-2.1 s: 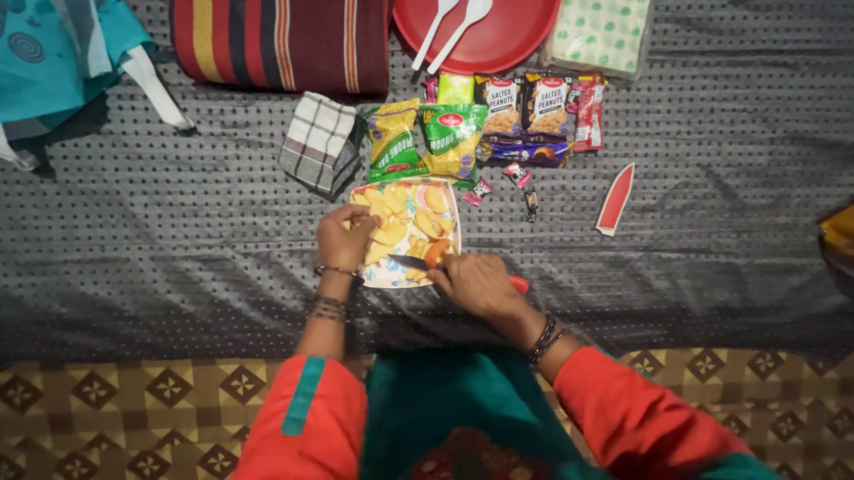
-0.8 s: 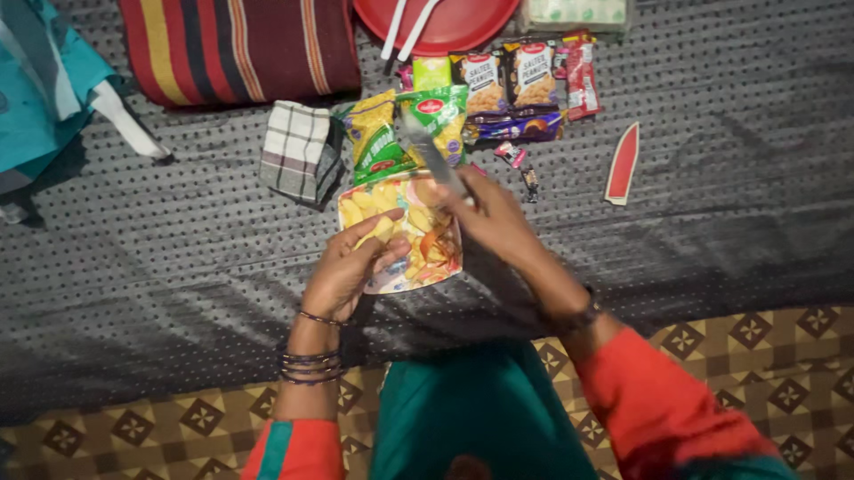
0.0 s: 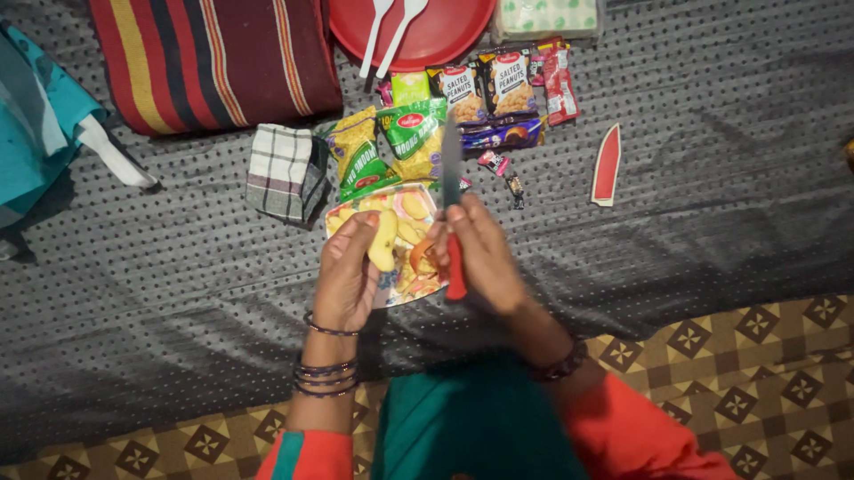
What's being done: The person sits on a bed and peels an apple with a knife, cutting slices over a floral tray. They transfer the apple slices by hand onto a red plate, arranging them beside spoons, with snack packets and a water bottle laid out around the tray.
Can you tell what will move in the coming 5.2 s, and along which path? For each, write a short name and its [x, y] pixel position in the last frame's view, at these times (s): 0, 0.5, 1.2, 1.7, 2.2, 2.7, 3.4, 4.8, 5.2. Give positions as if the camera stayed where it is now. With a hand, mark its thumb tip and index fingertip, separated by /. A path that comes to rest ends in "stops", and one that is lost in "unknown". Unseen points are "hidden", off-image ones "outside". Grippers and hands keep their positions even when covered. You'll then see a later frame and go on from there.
red-handled knife: [452, 208] [450, 218] [446, 214] [451, 208] [446, 207] [451, 216] [466, 202] [457, 221] [487, 210]
apple slice: [383, 240] [387, 252] [411, 243] [421, 248] [427, 252] [424, 258] [446, 250] [460, 253] [469, 246]
left hand: [368, 222]/[382, 217] [383, 225]/[402, 230] [406, 212]/[431, 230] [425, 215]/[459, 235] [430, 222]/[450, 243] [425, 231]/[445, 252] [432, 211]/[454, 227] [445, 205]/[455, 213] [446, 222]/[464, 227]
right hand: [451, 212]/[437, 209] [450, 233]/[438, 244] [434, 236]/[445, 215] [444, 233]/[459, 215] [453, 234]/[470, 216] [451, 240]/[472, 235] [470, 215]/[456, 214] [472, 234]/[464, 253] [490, 225]/[472, 249]

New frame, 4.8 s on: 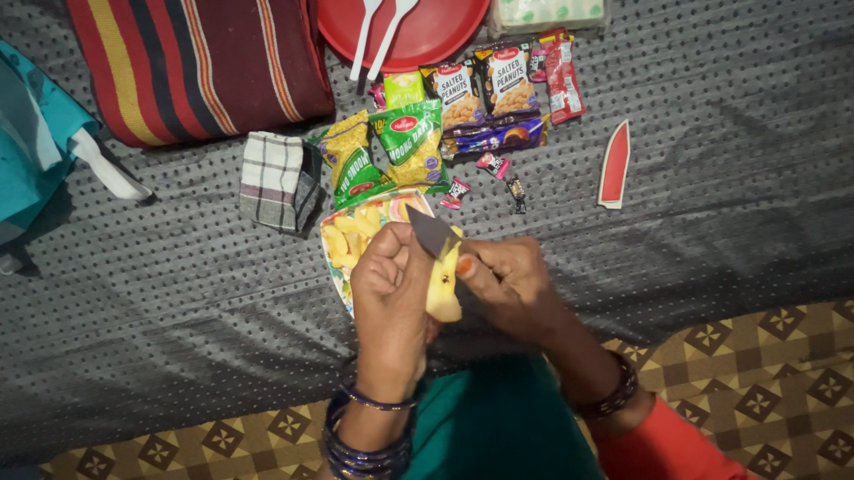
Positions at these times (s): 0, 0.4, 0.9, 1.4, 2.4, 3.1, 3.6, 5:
red-handled knife: [443, 243] [475, 232] [479, 246] [463, 260] [425, 259] [403, 269] [400, 263] [450, 245]
apple slice: [443, 281] [452, 275] [460, 282] [456, 296] [421, 289] [408, 290] [402, 274] [358, 250]
left hand: [426, 230]/[437, 238] [427, 250]/[447, 253] [442, 289]/[459, 277] [434, 290]/[451, 284] [401, 284]/[418, 274] [385, 289]/[401, 281] [389, 295]/[400, 280] [372, 266]/[374, 252]
right hand: [457, 260]/[453, 275] [477, 249]/[460, 271] [464, 299]/[462, 276] [469, 292]/[479, 296] [431, 294]/[436, 294] [418, 297]/[445, 313] [415, 305]/[424, 297] [440, 252]/[459, 258]

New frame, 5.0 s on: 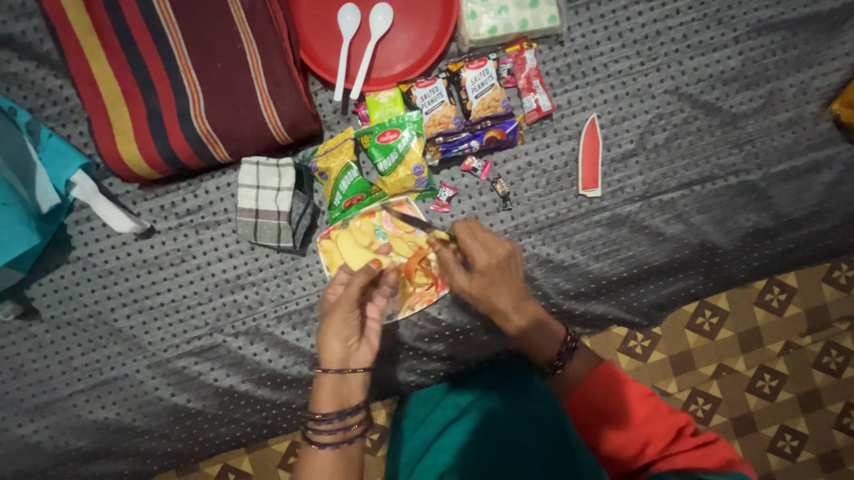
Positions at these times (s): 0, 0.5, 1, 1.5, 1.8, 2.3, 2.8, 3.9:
red-handled knife: [443, 236] [420, 262] [444, 220] [459, 244] [459, 255] [489, 225] [459, 239] [445, 233]
apple slice: [356, 253] [365, 243] [382, 241] [416, 275] [419, 298] [415, 256] [417, 259] [449, 262]
left hand: [371, 267]/[372, 253] [352, 262]/[365, 237] [374, 272]/[379, 232] [402, 311]/[413, 257] [399, 329]/[420, 273] [405, 290]/[414, 235] [424, 287]/[410, 244] [455, 295]/[447, 249]
right hand: [435, 244]/[453, 248] [428, 271]/[431, 263] [441, 235]/[432, 259] [434, 278]/[420, 245] [447, 304]/[431, 279] [465, 258]/[470, 248] [449, 261]/[437, 256] [469, 254]/[464, 299]

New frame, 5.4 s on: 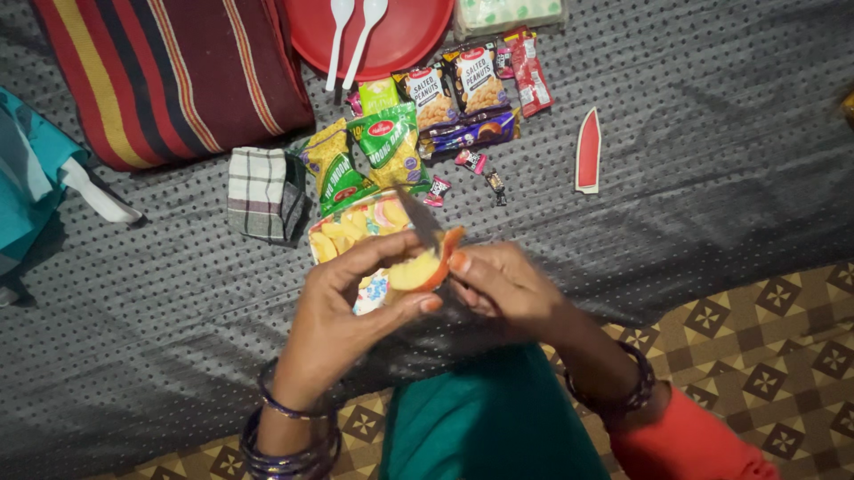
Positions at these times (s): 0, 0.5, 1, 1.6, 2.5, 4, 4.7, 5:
red-handled knife: [434, 240] [454, 225] [454, 229] [435, 233] [433, 225] [443, 236] [442, 228] [434, 232]
apple slice: [418, 272] [424, 268] [424, 263] [409, 258] [422, 263] [432, 262] [422, 251] [419, 252]
strip of red apple peel: [450, 247] [461, 244] [464, 240] [454, 225] [447, 237] [454, 238] [453, 229] [446, 229]
left hand: [431, 300]/[419, 243] [422, 295]/[422, 245] [428, 287]/[424, 236] [425, 267]/[409, 225] [405, 264]/[417, 264] [420, 270]/[427, 233] [416, 262]/[416, 223] [414, 264]/[412, 224]
right hand: [458, 257]/[470, 302] [462, 256]/[456, 277] [454, 276]/[442, 276] [447, 250]/[437, 250] [454, 247]/[451, 281] [462, 253]/[463, 292] [449, 258]/[447, 283] [448, 254]/[446, 286]

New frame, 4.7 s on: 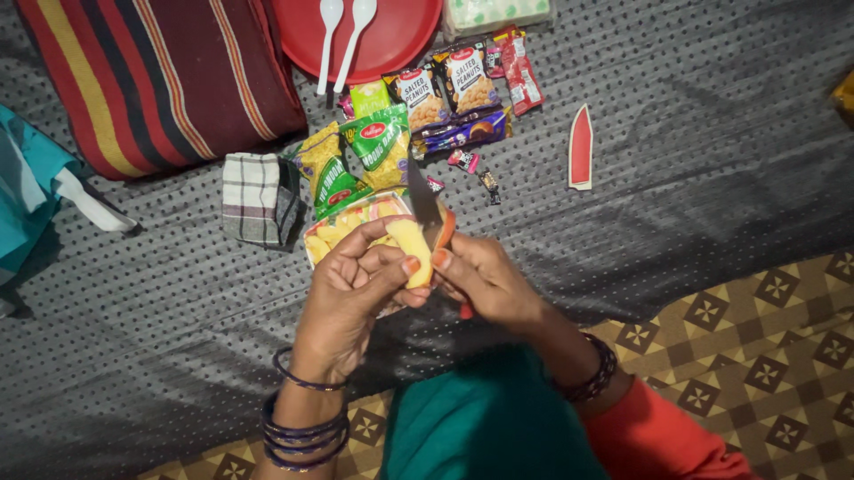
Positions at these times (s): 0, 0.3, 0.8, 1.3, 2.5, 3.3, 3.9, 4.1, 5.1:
red-handled knife: [432, 227] [426, 231] [408, 240] [387, 271] [427, 300] [484, 235] [489, 241] stops
apple slice: [414, 251] [410, 252] [388, 254] [361, 270] [331, 254] [336, 250] hidden hidden hidden
strip of red apple peel: [446, 228] [439, 228] [419, 242] [398, 264] [398, 260] [400, 258] [400, 258] [400, 258] hidden
round red plate: [356, 25] [356, 25] [356, 25] [356, 25] [356, 25] [356, 25] [356, 25] [356, 25] outside
white plastic spoon: [327, 41] [327, 41] [327, 41] [327, 41] [327, 41] [327, 41] [327, 41] [327, 41] [320, 17]
left hand: [408, 262]/[407, 223] [407, 264]/[404, 224] [390, 262]/[381, 224] [367, 283]/[355, 251] [340, 265]/[324, 247] [342, 256]/[323, 255] [374, 249]/[373, 236] [325, 235]/[314, 220] [313, 34]/[272, 30]
right hand: [441, 257]/[441, 282] [440, 253]/[440, 286] [420, 263]/[425, 295] [385, 296]/[382, 290] [415, 263]/[425, 300] [476, 246]/[477, 220] [456, 162]/[444, 147] [490, 105]/[482, 89] [421, 25]/[445, 6]

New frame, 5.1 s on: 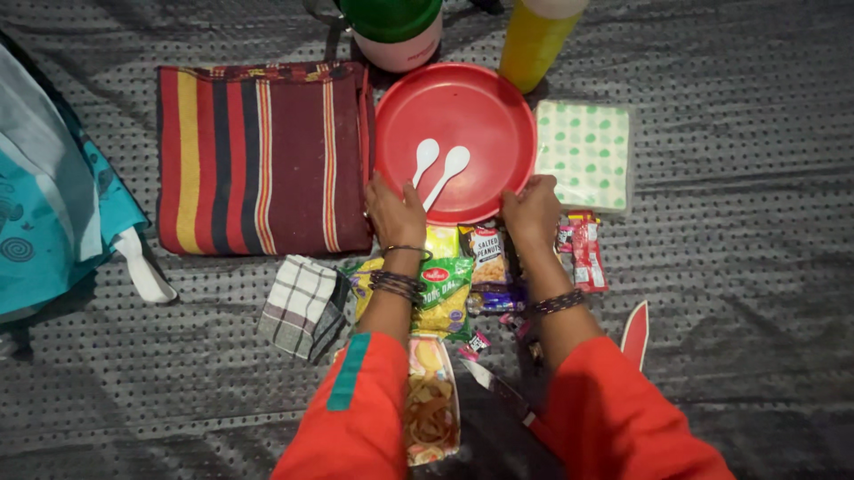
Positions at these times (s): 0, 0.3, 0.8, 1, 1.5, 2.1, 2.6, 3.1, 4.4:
round red plate: [455, 143] [460, 146] [447, 281] [426, 342] [355, 409] [242, 416] [221, 424] stops
white plastic spoon: [420, 168] [427, 170] [394, 329] [373, 397] outside outside outside outside hidden
white plastic spoon: [446, 176] [453, 183] [426, 338] [411, 399] [348, 478] [249, 469] [219, 474] stops
left hand: [408, 179]/[373, 166] [409, 180]/[363, 171] [345, 287]/[357, 304] [326, 347]/[340, 373] [249, 446]/[273, 462] [157, 460]/outside [135, 474]/[122, 479] [345, 393]/[321, 375] [181, 387]/[174, 377]
right hand: [507, 192]/[533, 182] [522, 197]/[548, 180] [521, 242]/[549, 214] [461, 268]/[480, 239] [359, 327]/[390, 310] [528, 396]/[530, 385] [380, 409]/[382, 390] [369, 408]/[372, 391] [214, 367]/[216, 360]

